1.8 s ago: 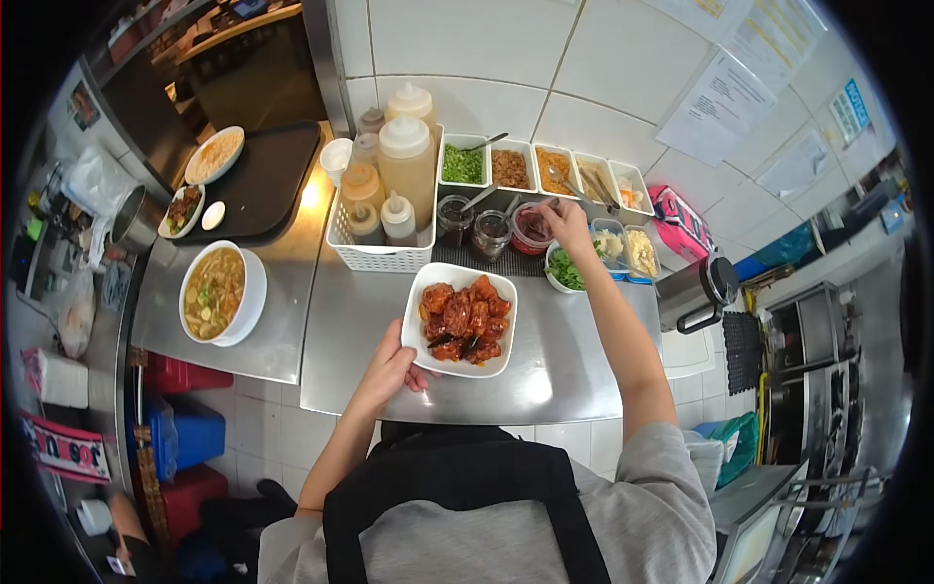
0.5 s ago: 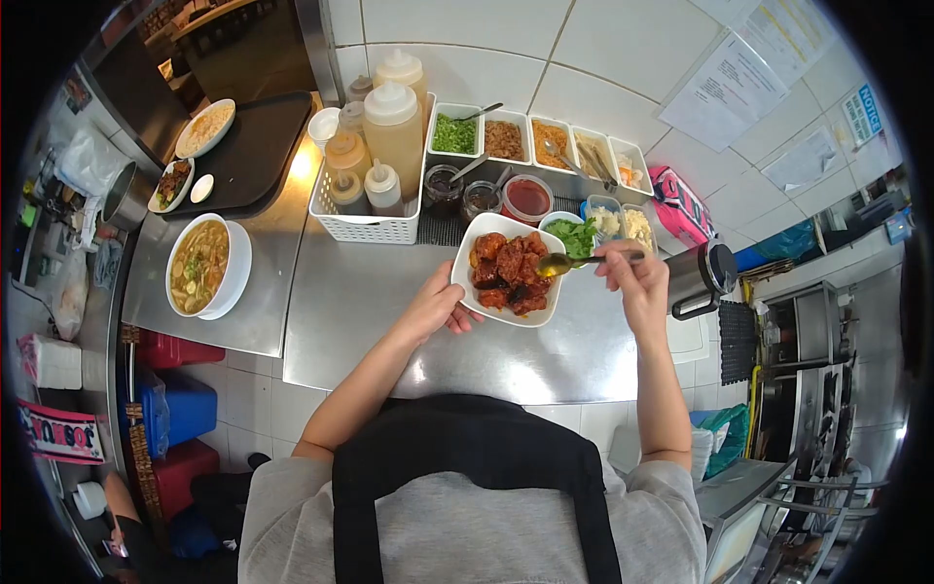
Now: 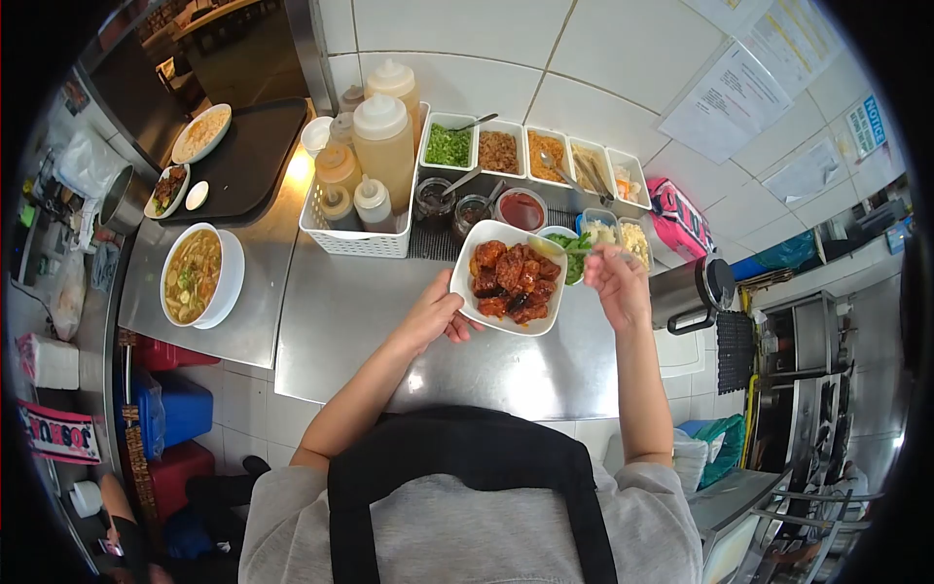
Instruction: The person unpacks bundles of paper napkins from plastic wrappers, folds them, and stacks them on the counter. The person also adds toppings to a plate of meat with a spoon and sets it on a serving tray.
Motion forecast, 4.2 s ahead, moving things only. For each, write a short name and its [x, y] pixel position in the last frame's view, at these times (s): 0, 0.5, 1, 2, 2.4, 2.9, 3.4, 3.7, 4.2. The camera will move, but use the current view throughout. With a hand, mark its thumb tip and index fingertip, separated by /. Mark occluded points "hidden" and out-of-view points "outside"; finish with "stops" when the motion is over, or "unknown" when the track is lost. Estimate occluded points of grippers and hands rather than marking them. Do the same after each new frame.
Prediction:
white square plate of glazed meat: [509, 277] [522, 228] [506, 222] [563, 236] [440, 310] hidden [43, 383] [39, 311] [52, 214]
metal sauce spoon: [569, 251] [525, 209] [525, 209] hidden hidden hidden hidden hidden hidden
metal topping spoon: [558, 169] [558, 162] [564, 159] [583, 209] [566, 164] hidden hidden hidden hidden
left hand: [458, 295]/[467, 272] [452, 303]/[459, 276] [452, 302]/[455, 276] [485, 274]/[490, 256] [457, 287]/[461, 259] [175, 400]/[181, 363] [90, 405]/[91, 386] [83, 345]/[87, 328] [144, 216]/[157, 201]
right hand: [609, 243]/[597, 241] [559, 168]/[570, 168] [572, 155]/[571, 153] [601, 213]/[603, 211] [579, 163]/[582, 161] [218, 126]/[216, 99] unknown

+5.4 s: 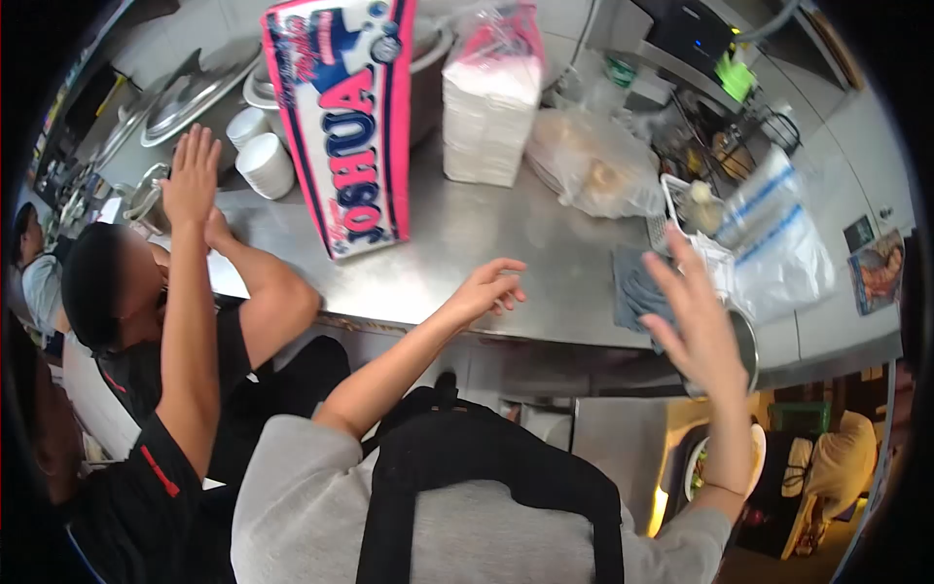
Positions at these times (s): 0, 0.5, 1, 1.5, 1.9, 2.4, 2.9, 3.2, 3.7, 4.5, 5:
pink and blue Joshua napkin pack: [346, 124] [346, 124] [346, 124] [346, 124] [346, 124] [346, 124] [346, 124] [346, 124] [344, 122] [451, 240] [456, 150]
left hand: [518, 282]/[525, 274] [388, 228]/[413, 247] [531, 217]/[538, 221] [560, 216]/[564, 220] [556, 228]/[562, 234] [540, 231]/[548, 237] [532, 221]/[544, 213] [416, 133]/[424, 107] [269, 19]/[277, 17] [306, 208]/[325, 195] [387, 135]/[368, 65]
right hand: [655, 315]/[656, 256] [520, 122]/[518, 96] unknown

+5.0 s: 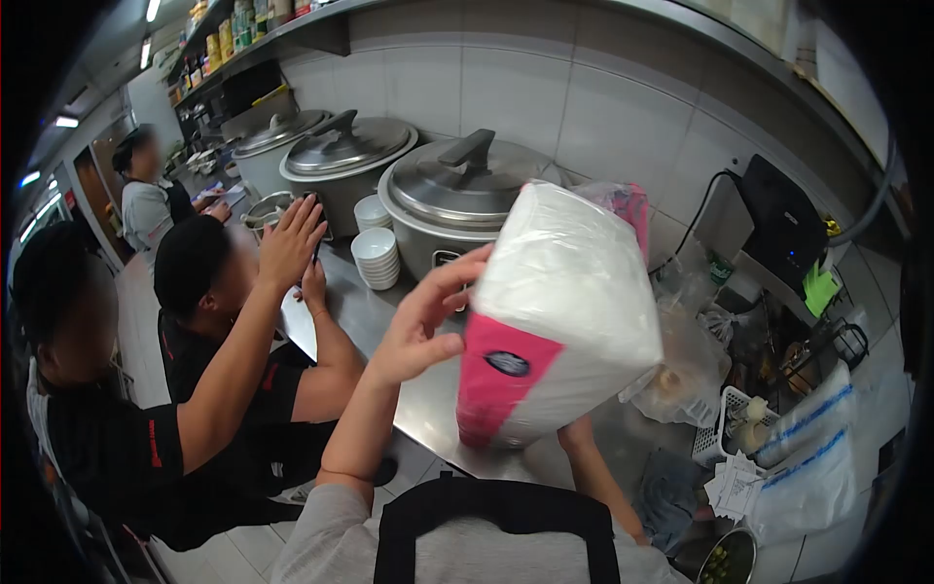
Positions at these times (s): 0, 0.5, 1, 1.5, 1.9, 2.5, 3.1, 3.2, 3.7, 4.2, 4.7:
pink and blue Joshua napkin pack: [543, 321] [557, 332] [556, 332] [515, 303] [487, 367] [459, 383] [452, 367] stops
left hand: [466, 341]/[475, 257] [546, 220]/[567, 199] [575, 196]/[547, 200] [628, 251]/[618, 233] [594, 451]/[602, 432] [541, 462]/[564, 423] [555, 433]/[565, 387] [557, 430]/[568, 384] [540, 424]/[567, 384] [572, 387]/[585, 369] [569, 398]/[578, 376]
right hand: [576, 382]/[568, 361] [632, 366]/[662, 267] [685, 276]/[670, 237] [641, 286]/[638, 224] [603, 403]/[617, 374] [558, 465]/[580, 426] [552, 431]/[568, 406] [557, 427]/[567, 408] [562, 424]/[556, 432] [573, 403]/[576, 395] [572, 416]/[570, 429]

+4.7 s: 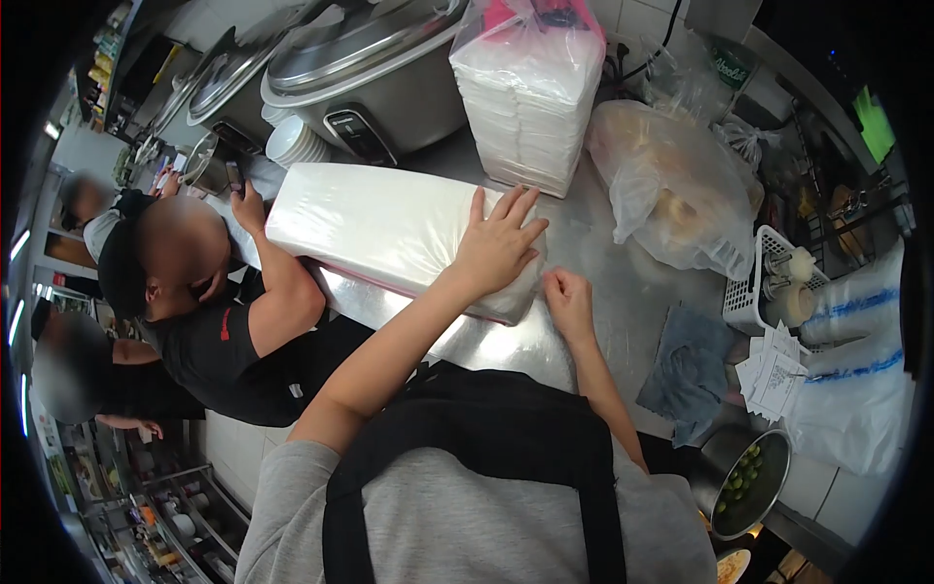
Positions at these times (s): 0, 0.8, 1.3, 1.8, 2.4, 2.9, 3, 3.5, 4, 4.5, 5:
left hand: [534, 249]/[542, 217] [530, 279]/[548, 227] [522, 306]/[517, 289] [508, 311]/[503, 304] [530, 275]/[536, 260] [524, 278]/[531, 273] [528, 280]/[538, 274] [538, 282]/[540, 277] [514, 241]/[507, 241] [499, 325]/[509, 311] [504, 317]/[510, 295]
right hand: [548, 271]/[550, 288] [555, 290]/[564, 311] [522, 302]/[538, 281] [532, 280]/[525, 282] [539, 269]/[541, 268] [535, 282]/[530, 279] [542, 281]/[542, 277] [549, 263]/[547, 272] [579, 284]/[584, 278] [523, 318]/[524, 303] [537, 264]/[547, 250]

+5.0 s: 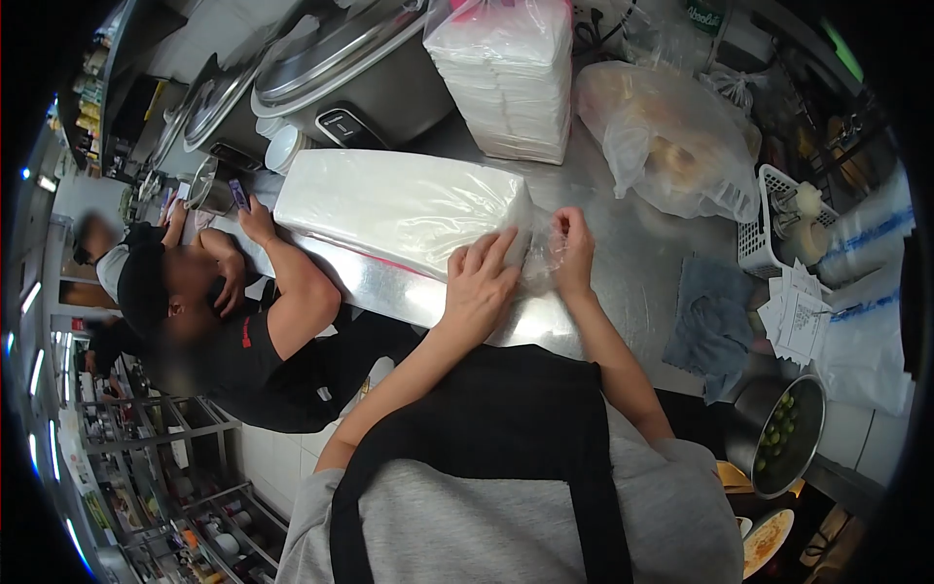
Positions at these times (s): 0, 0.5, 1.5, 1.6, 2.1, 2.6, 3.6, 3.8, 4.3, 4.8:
pink and blue Joshua napkin pack: [401, 215] [405, 211] [409, 209] [407, 209] [408, 208] [406, 211] [397, 208] [399, 209] [423, 220] [418, 226]
left hand: [513, 284]/[516, 259] [521, 242]/[522, 168] [521, 199]/[526, 168] [521, 200]/[526, 170] [523, 197]/[532, 174] [515, 193]/[528, 172] [502, 270]/[522, 239] [502, 270]/[523, 245] [533, 247]/[546, 232] [539, 233]/[547, 227]
right hand: [541, 228]/[549, 213] [537, 223]/[542, 202] [550, 190]/[549, 190] [557, 188]/[556, 188] [550, 190]/[545, 179] [548, 171]/[543, 179] [567, 261]/[565, 271] [575, 251]/[577, 263] [570, 246]/[563, 256] [558, 204]/[553, 216]

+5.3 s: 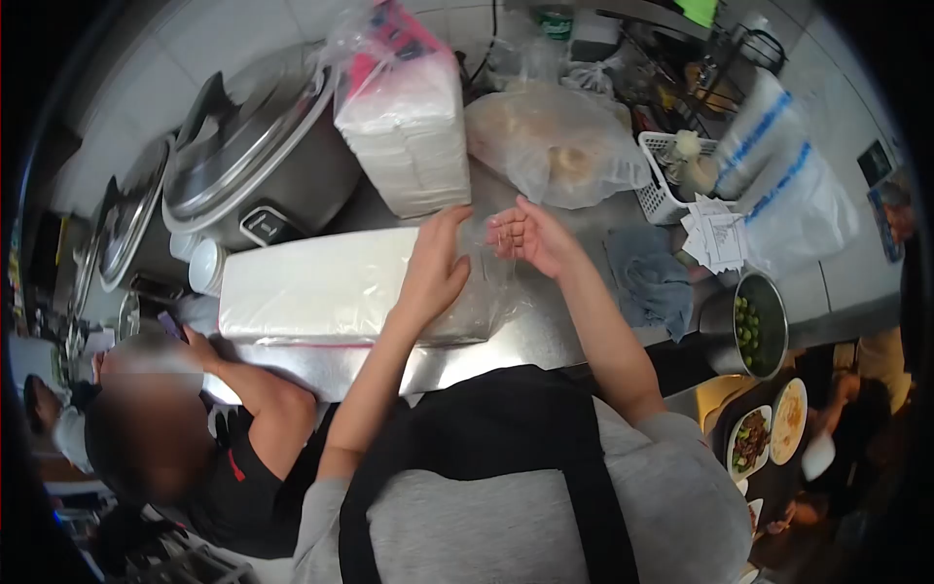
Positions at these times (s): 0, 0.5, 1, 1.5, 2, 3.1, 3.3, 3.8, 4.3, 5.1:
left hand: [470, 253]/[471, 213] [516, 241]/[505, 241] [473, 205]/[469, 190] [427, 336]/[417, 269] [430, 281]/[419, 245] [431, 221]/[422, 213] [470, 224]/[444, 202] [464, 218]/[457, 207] [452, 231]/[457, 197] [431, 231]/[432, 201]
right hand: [510, 204]/[499, 221] [527, 261]/[521, 286] [520, 292]/[504, 292] [477, 315]/[472, 253] [461, 282]/[460, 217] [480, 213]/[467, 195] [486, 200]/[475, 184] [475, 212]/[480, 212] [487, 208]/[488, 203] [478, 262]/[454, 225]

